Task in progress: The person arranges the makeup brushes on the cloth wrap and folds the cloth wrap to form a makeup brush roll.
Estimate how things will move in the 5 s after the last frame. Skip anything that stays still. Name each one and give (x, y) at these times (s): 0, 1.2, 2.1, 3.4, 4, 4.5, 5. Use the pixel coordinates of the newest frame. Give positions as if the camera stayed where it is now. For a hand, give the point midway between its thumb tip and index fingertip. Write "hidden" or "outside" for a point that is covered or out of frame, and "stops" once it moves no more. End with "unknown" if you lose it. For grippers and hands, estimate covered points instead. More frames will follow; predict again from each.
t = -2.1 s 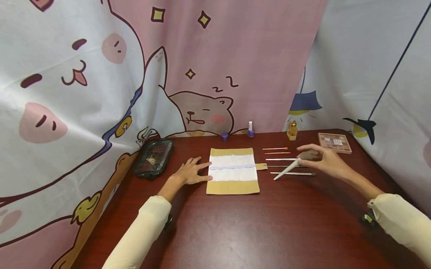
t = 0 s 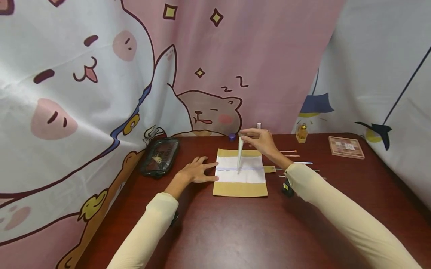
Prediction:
large white powder brush: (240, 153) (223, 153) (221, 170) stops
right hand: (246, 135) (227, 140) (226, 161) (255, 157) (288, 161) (319, 170) (325, 180)

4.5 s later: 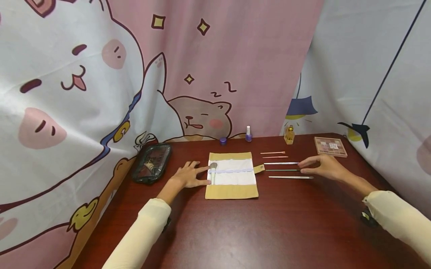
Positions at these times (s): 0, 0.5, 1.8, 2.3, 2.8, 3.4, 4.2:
slim white brush with grey bristles: (291, 177) (291, 177) (284, 160) (269, 156) (250, 151) (232, 150) (220, 157)
right hand: (305, 169) (312, 178) (299, 145) (275, 138) (257, 132) (237, 133) (224, 141)

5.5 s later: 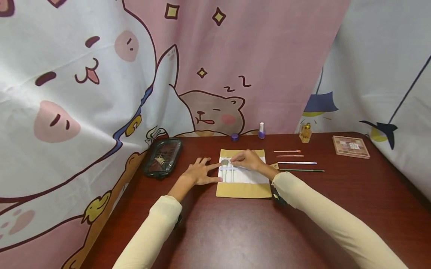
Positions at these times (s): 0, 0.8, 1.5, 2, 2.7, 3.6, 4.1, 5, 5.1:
thin dark green brush: (302, 170) (302, 170) (302, 170) (302, 170) (308, 172) (310, 172) (315, 169) (315, 159) (312, 156)
right hand: (237, 163) (253, 157) (286, 156) (312, 160) (329, 170) (328, 170) (330, 161) (313, 134) (310, 133)

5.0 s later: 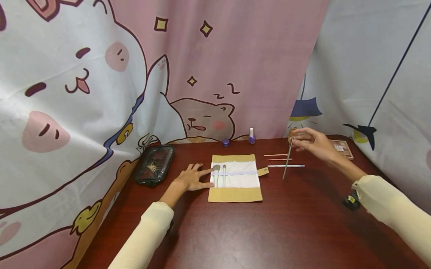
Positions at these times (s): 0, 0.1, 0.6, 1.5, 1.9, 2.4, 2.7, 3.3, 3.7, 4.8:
thin dark green brush: (288, 158) (285, 156) (270, 157) (247, 154) (238, 153) (234, 157) (234, 162) (233, 171) (232, 176) (233, 176)
right hand: (298, 137) (295, 137) (277, 138) (253, 136) (244, 136) (239, 141) (240, 145) (238, 156) (237, 166) (254, 162)

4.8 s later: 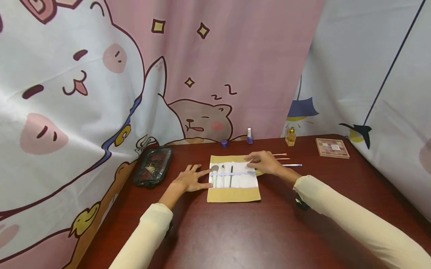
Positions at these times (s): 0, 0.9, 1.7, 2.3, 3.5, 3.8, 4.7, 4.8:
slim white brush with lavender tip: (286, 165) (286, 165) (287, 164) (286, 165) (287, 157) (282, 154) (258, 155) (256, 155)
right hand: (252, 162) (284, 160) (303, 164) (304, 164) (293, 139) (286, 137) (263, 138) (260, 138)

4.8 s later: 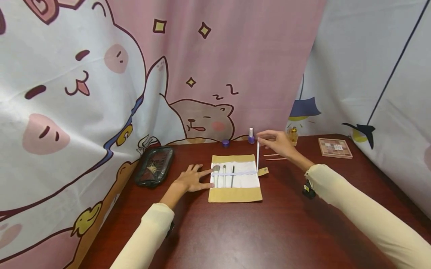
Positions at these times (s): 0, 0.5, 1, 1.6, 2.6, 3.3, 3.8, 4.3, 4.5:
slim white brush with lavender tip: (258, 155) (250, 152) (244, 155) (240, 162) (241, 175) stops
right hand: (262, 138) (254, 138) (248, 139) (244, 148) (245, 166) (245, 169) (253, 164) (270, 156) (279, 153)

